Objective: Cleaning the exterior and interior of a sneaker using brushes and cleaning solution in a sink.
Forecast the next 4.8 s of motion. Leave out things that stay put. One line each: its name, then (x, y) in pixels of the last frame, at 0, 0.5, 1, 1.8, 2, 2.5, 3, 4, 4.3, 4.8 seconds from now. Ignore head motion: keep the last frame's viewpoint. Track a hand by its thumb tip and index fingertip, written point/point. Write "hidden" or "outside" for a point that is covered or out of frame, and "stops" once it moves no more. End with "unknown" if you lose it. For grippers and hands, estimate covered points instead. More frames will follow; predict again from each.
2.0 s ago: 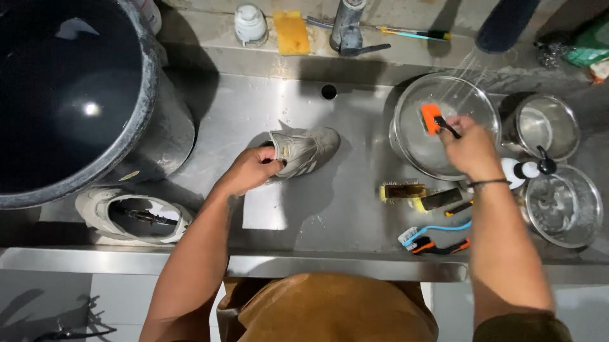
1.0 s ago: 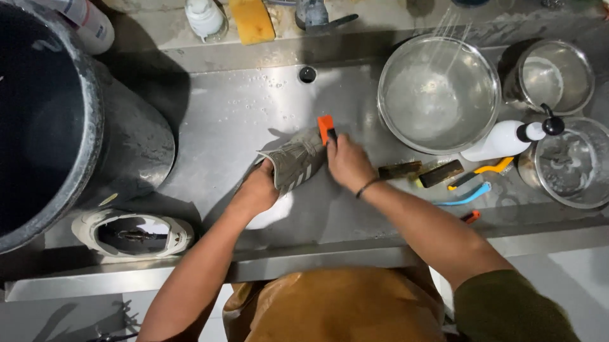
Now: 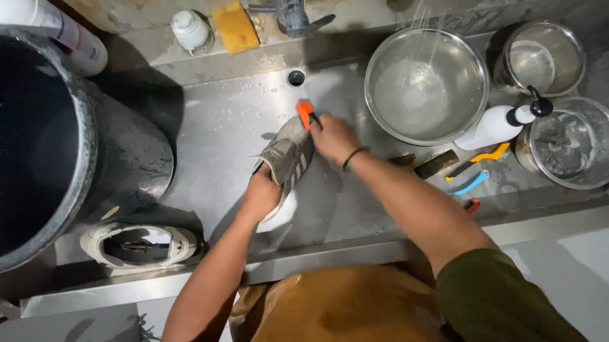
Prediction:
grey sneaker with white stripes and black sole: (286, 160) (289, 157) (288, 159) (287, 160) (285, 157) (283, 167) (283, 147) (285, 206) (279, 194) (281, 178)
orange scrub brush with black handle: (312, 120) (310, 140) (320, 153) (324, 152) (319, 118) (433, 90) (435, 100) (283, 97) (341, 107) (424, 111)
left hand: (280, 170)/(284, 165) (286, 166)/(288, 170) (284, 166)/(283, 168) (276, 161)/(283, 165) (274, 160)/(283, 158) (280, 177)/(279, 165) (285, 186)/(286, 156) (284, 194)/(250, 129) (271, 181)/(250, 147) (270, 188)/(248, 142)
right hand: (312, 122)/(323, 133) (312, 143)/(322, 153) (323, 157)/(334, 159) (327, 155)/(335, 164) (317, 125)/(324, 136) (434, 100)/(439, 99) (440, 110)/(445, 99) (274, 140)/(277, 128) (350, 119)/(360, 103) (438, 113)/(437, 110)

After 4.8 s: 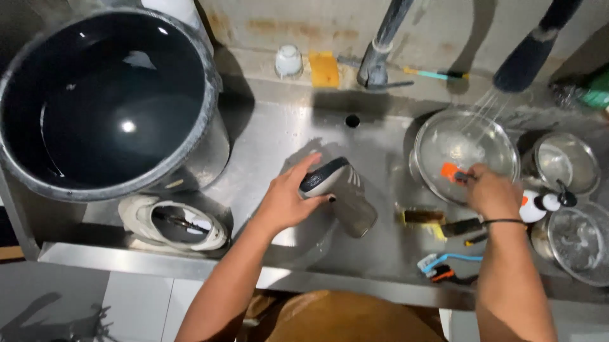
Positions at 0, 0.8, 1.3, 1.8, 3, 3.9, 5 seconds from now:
grey sneaker with white stripes and black sole: (341, 192) (340, 198) (330, 213) (331, 205) (327, 209) (312, 212) (323, 218)
orange scrub brush with black handle: (459, 176) (368, 167) (327, 189) (338, 188) (344, 185) (359, 196) (452, 163)
left hand: (329, 197)/(320, 154) (325, 216)/(309, 176) (309, 221)/(294, 186) (312, 221)/(301, 176) (307, 229)/(299, 181) (280, 232)/(271, 189) (287, 246)/(291, 198)
right hand: (472, 180)/(470, 178) (382, 153)/(397, 170) (333, 167)/(347, 188) (342, 176)/(358, 185) (350, 170)/(367, 185) (364, 181)/(384, 199) (469, 155)/(468, 174)

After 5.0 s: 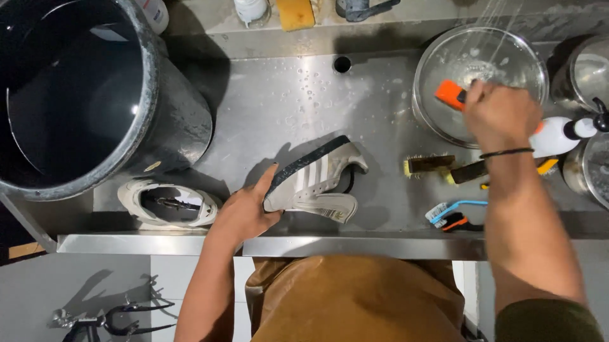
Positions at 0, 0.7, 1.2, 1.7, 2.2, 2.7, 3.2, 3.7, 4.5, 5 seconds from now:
grey sneaker with white stripes and black sole: (312, 181) (296, 188) (297, 184) (294, 192) (291, 184) (288, 180) (281, 182) (280, 180) (281, 180) (281, 185)
orange scrub brush with black handle: (461, 97) (308, 179) (340, 149) (306, 176) (317, 183) (345, 138) (306, 181) (323, 150) (341, 134) (305, 170)
left hand: (277, 214)/(275, 164) (269, 221)/(262, 184) (264, 223)/(256, 188) (263, 223)/(258, 185) (260, 219)/(254, 182) (254, 218)/(242, 185) (253, 218)/(240, 184) (250, 218)/(238, 183) (247, 218)/(238, 183) (247, 222)/(241, 190)
right hand: (481, 83)/(481, 107) (310, 167)/(325, 174) (344, 137)/(361, 147) (310, 163)/(327, 173) (317, 175)/(331, 181) (353, 126)/(366, 138) (307, 167)/(325, 174) (322, 141)/(338, 144) (348, 123)/(364, 134) (306, 160)/(320, 164)

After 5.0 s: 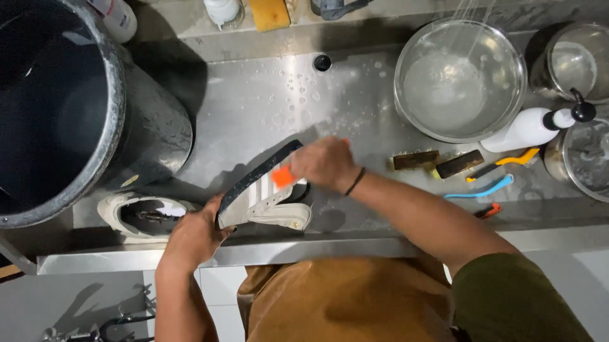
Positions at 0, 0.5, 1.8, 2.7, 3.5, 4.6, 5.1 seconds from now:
grey sneaker with white stripes and black sole: (265, 191) (266, 191) (273, 186) (283, 187) (287, 181) (298, 177) (295, 183)
orange scrub brush with black handle: (290, 173) (313, 150) (425, 86) (300, 167) (326, 140) (335, 140) (333, 153)
left hand: (233, 232)/(224, 199) (236, 235)/(225, 205) (240, 230)/(222, 203) (284, 207)/(261, 170) (295, 210)/(257, 179) (302, 173)/(290, 141) (295, 181)/(284, 153)
right hand: (290, 163)/(305, 167) (310, 146)/(330, 147) (420, 85)/(426, 99) (300, 154)/(313, 156) (328, 132)/(338, 135) (346, 120)/(367, 135) (337, 139)/(352, 144)

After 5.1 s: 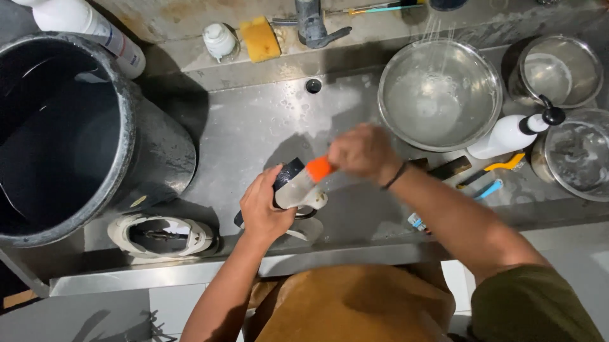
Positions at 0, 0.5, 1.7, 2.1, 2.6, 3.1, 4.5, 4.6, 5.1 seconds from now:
grey sneaker with white stripes and black sole: (293, 195) (292, 192) (280, 198) (273, 204) (268, 203) (272, 199) (284, 170) (283, 171) (276, 168)
orange scrub brush with black handle: (327, 165) (333, 159) (320, 179) (307, 184) (304, 180) (408, 113) (312, 152) (295, 172) (369, 202)
left hand: (293, 193)/(281, 167) (288, 189)/(267, 163) (260, 212)/(254, 149) (249, 220)/(244, 155) (255, 207)/(250, 166) (259, 237)/(237, 190) (292, 210)/(251, 182) (292, 209)/(250, 182) (265, 194)/(249, 167)
right hand: (330, 152)/(344, 157) (339, 136)/(353, 150) (335, 158)/(355, 179) (326, 164)/(344, 185) (329, 162)/(339, 187) (431, 103)/(435, 117) (319, 140)/(335, 158) (298, 170)/(317, 179) (376, 199)/(383, 196)

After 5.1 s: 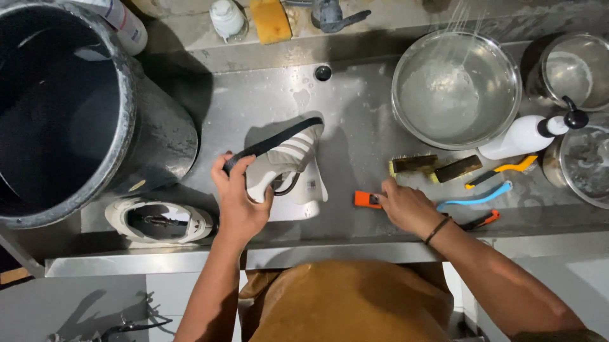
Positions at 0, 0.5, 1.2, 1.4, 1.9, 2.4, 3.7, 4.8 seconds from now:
grey sneaker with white stripes and black sole: (282, 160) (272, 141) (271, 143) (286, 142) (294, 151) (300, 152) (308, 161) (301, 157)
orange scrub brush with black handle: (377, 200) (388, 203) (388, 203) (388, 203) (388, 203) (388, 203) (392, 185) (318, 167)
white pump bottle: (524, 136) (524, 136) (520, 154) (385, 186) (349, 198) (462, 174) (531, 136) (531, 136)
left hand: (269, 186)/(253, 158) (245, 187)/(249, 181) (254, 185)/(247, 165) (267, 176)/(257, 165) (282, 182)/(272, 169) (276, 177)/(269, 163) (303, 222)/(282, 174) (297, 198)/(276, 180)
right hand: (382, 195)/(388, 193) (530, 145)/(593, 119) (564, 146)/outside (388, 162)/(406, 129) (340, 164)/(345, 131) (476, 170)/(537, 128) (402, 191)/(398, 181) (326, 154)/(338, 173)

